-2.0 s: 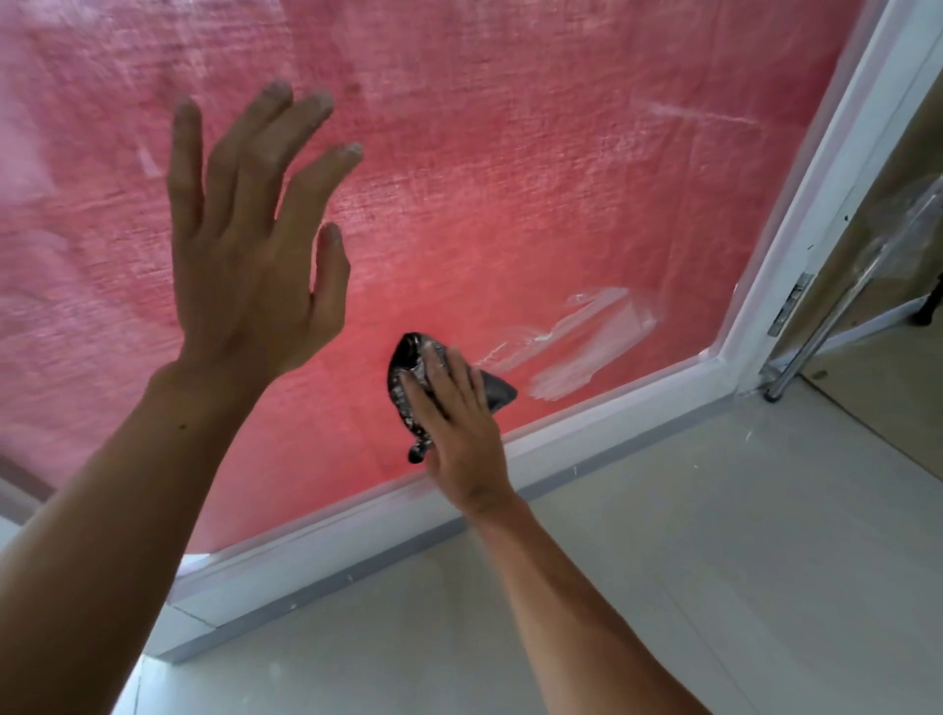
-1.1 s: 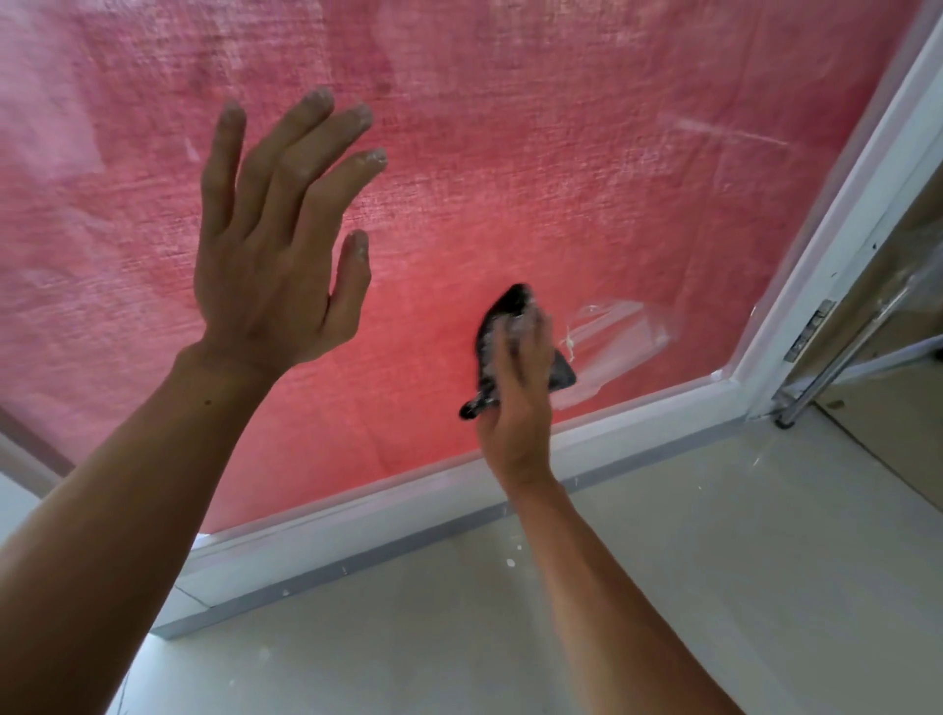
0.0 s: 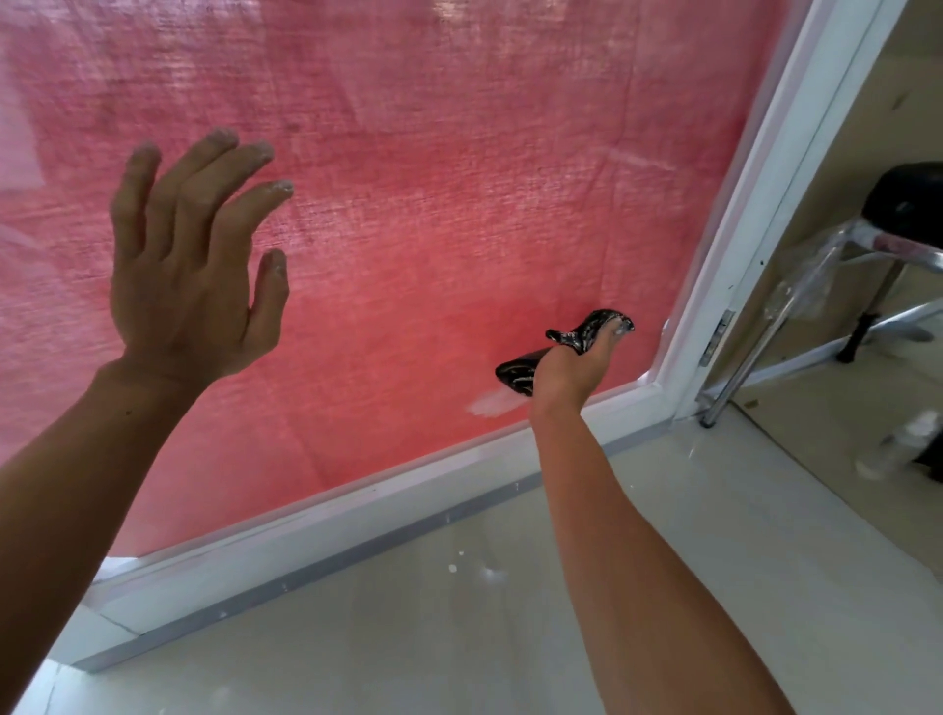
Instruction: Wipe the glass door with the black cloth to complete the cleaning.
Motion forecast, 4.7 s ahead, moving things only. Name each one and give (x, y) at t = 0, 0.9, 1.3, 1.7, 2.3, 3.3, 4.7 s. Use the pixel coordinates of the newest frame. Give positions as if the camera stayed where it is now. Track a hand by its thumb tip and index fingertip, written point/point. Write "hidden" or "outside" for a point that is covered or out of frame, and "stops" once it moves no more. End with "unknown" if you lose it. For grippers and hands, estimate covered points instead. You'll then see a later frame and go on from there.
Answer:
black-grey cleaning cloth: (567, 348) (604, 387) (592, 377) (587, 372) (554, 382) (560, 373) (475, 405)
right hand: (561, 362)/(620, 321) (604, 404)/(616, 383) (586, 379)/(612, 356) (583, 381)/(617, 346) (561, 379)/(567, 363) (554, 387)/(573, 356) (470, 430)/(506, 392)

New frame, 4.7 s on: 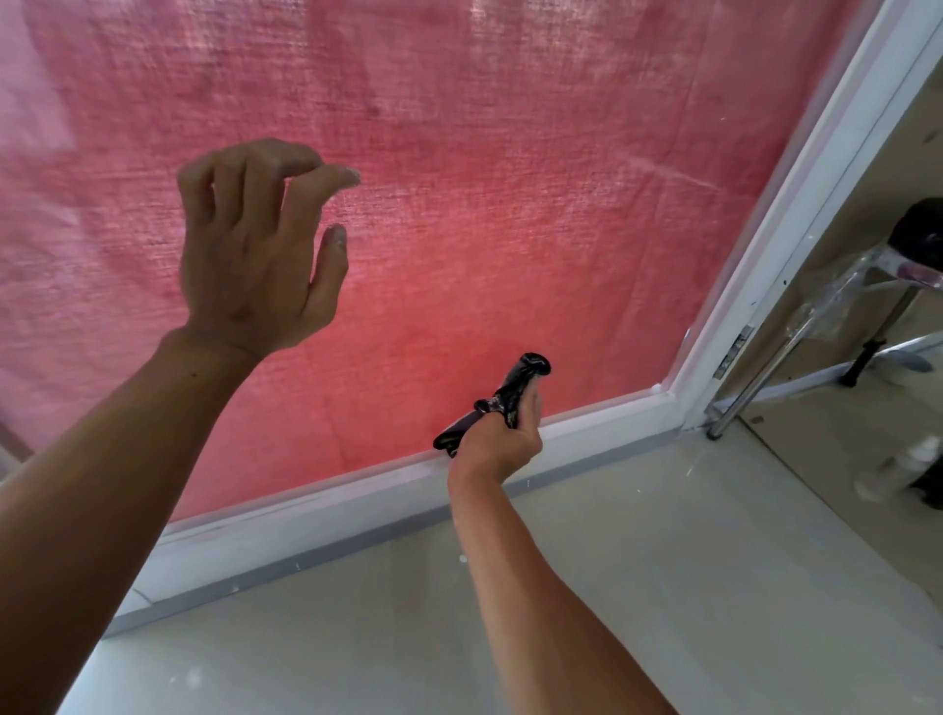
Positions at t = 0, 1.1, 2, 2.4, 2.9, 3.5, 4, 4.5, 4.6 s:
black-grey cleaning cloth: (501, 400) (486, 416) (374, 358) (435, 396) (448, 371) (371, 389) (391, 408) (414, 375) (402, 368)
left hand: (325, 212)/(327, 162) (331, 216)/(335, 171) (298, 159)/(309, 117) (326, 219)/(353, 226) (373, 392)/(369, 399) (347, 282)/(347, 313) (368, 324)/(372, 346) (402, 384)/(383, 415) (390, 399)/(385, 411)
right hand: (496, 424)/(532, 389) (483, 437)/(491, 407) (377, 367)/(388, 337) (444, 410)/(446, 422) (455, 375)/(436, 355) (440, 390)/(416, 377) (430, 396)/(403, 364) (447, 347)/(439, 334) (435, 342)/(435, 336)

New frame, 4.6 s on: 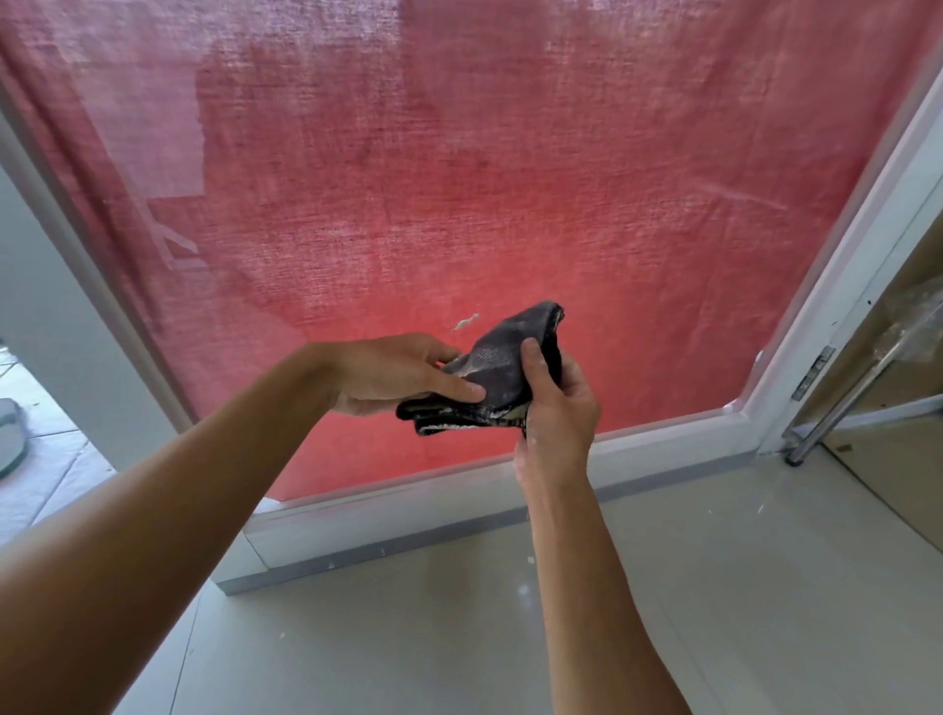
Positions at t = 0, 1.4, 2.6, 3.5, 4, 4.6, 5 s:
black-grey cleaning cloth: (492, 372) (476, 255) (571, 210) (612, 200) (522, 179) (557, 210) (555, 203)
left hand: (484, 395)/(478, 406) (451, 264)/(450, 264) (479, 223)/(572, 183) (276, 84)/(318, 44) (302, 121)/(339, 89) (290, 88)/(320, 40) (269, 137)/(302, 97)
right hand: (519, 350)/(519, 345) (499, 251)/(499, 249) (535, 218)/(565, 191) (601, 228)/(629, 179) (511, 222)/(542, 191) (568, 215)/(578, 191) (537, 219)/(570, 187)

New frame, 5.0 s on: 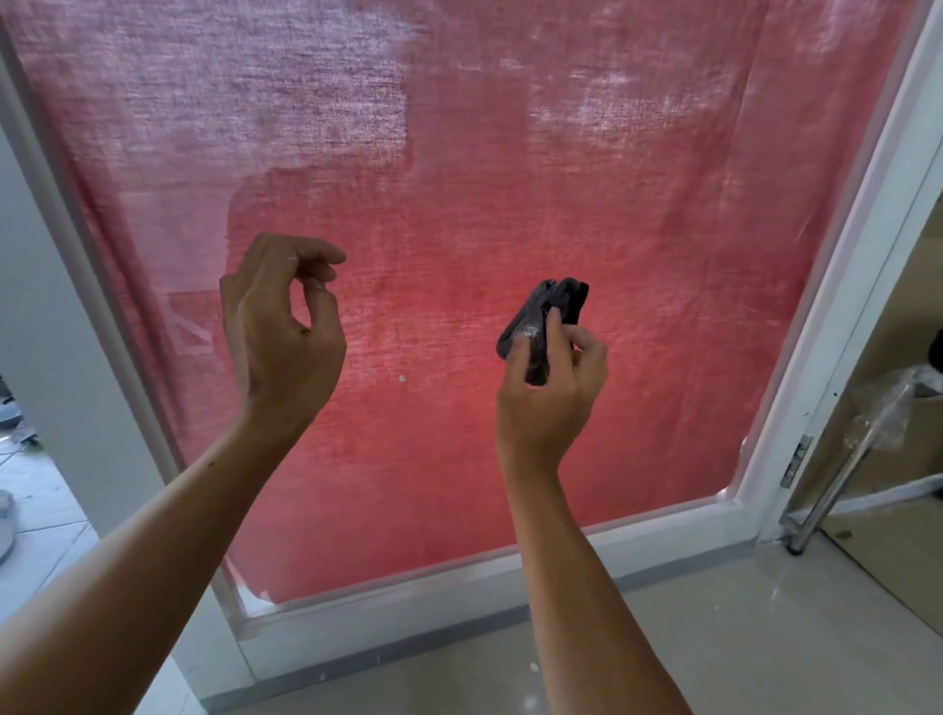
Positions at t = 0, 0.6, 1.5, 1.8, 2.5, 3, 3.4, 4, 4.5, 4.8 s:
black-grey cleaning cloth: (541, 324) (413, 416) (499, 350) (366, 381) (304, 389) (700, 322) (374, 261) (684, 171) (481, 159) (728, 279)
left hand: (305, 286)/(335, 257) (249, 307)/(278, 277) (260, 344)/(282, 311) (288, 320)/(305, 283) (254, 303)/(264, 277) (320, 290)/(330, 261) (328, 242)/(337, 217) (344, 231)/(359, 199) (307, 220)/(331, 198) (332, 213)/(353, 182)
right hand: (526, 338)/(553, 311) (390, 446)/(441, 419) (467, 348)/(525, 325) (339, 409)/(361, 365) (314, 408)/(286, 389) (684, 313)/(722, 311) (406, 308)/(363, 256) (654, 176)/(704, 137) (495, 208)/(478, 143) (705, 276)/(762, 252)

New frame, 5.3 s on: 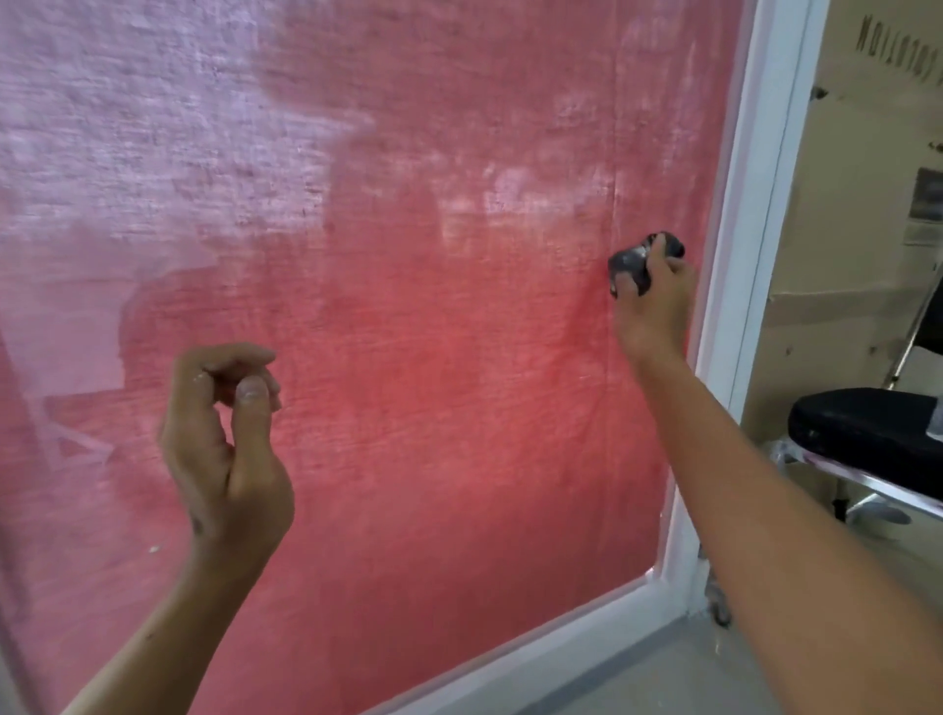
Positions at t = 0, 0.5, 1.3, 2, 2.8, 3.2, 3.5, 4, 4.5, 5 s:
black-grey cleaning cloth: (644, 264) (649, 478) (699, 251) (653, 129) (308, 186) (194, 205) (182, 210) (106, 323) (119, 430) (364, 617)
left hand: (253, 382)/(275, 361) (436, 402)/(454, 379) (458, 363)/(471, 341) (449, 197)/(454, 173) (181, 267)/(171, 198) outside outside outside outside outside
right hand: (633, 272)/(661, 243) (651, 452)/(669, 455) (690, 254)/(720, 234) (629, 154)/(663, 98) (334, 242)/(275, 181) (251, 258)/(158, 209) (244, 270)/(142, 198) (194, 341)/(68, 318) (128, 461)/(60, 471) (404, 635)/(379, 651)

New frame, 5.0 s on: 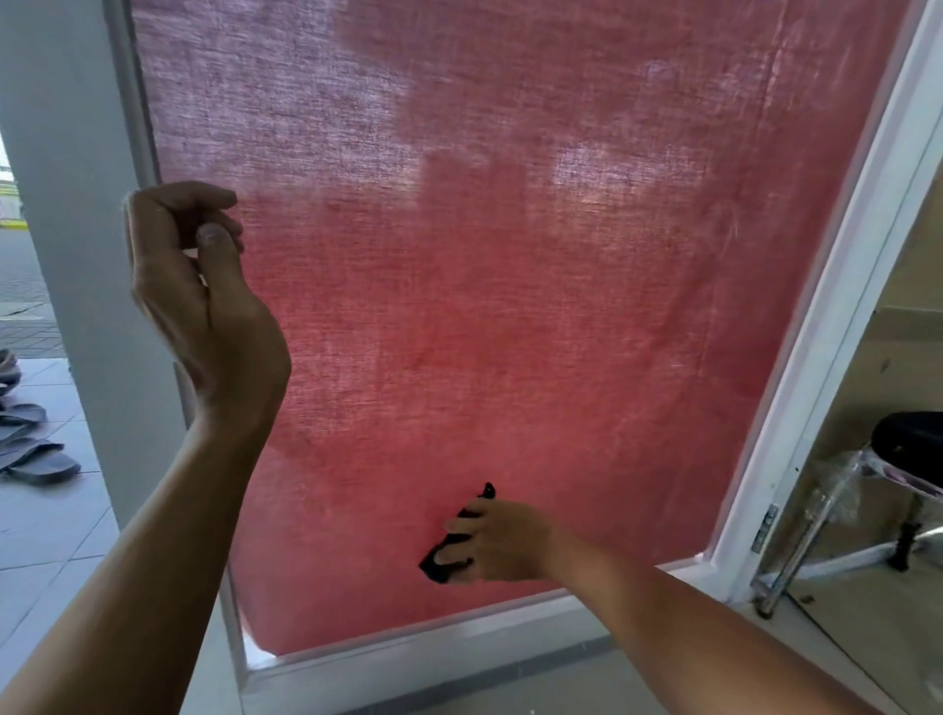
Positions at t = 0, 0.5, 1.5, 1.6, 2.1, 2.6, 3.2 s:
black-grey cleaning cloth: (454, 543) (589, 554) (681, 491) (680, 485) (715, 458) (770, 458) outside
left hand: (209, 238)/(224, 202) (436, 290)/(463, 284) (665, 436)/(656, 432) (662, 441)/(661, 418) (685, 465)/(681, 444) (742, 388)/(750, 398) outside
right hand: (487, 563)/(465, 572) (584, 519)/(571, 521) (672, 441)/(656, 442) (671, 446)/(662, 442) (717, 404)/(711, 385) (815, 442)/(800, 413) outside

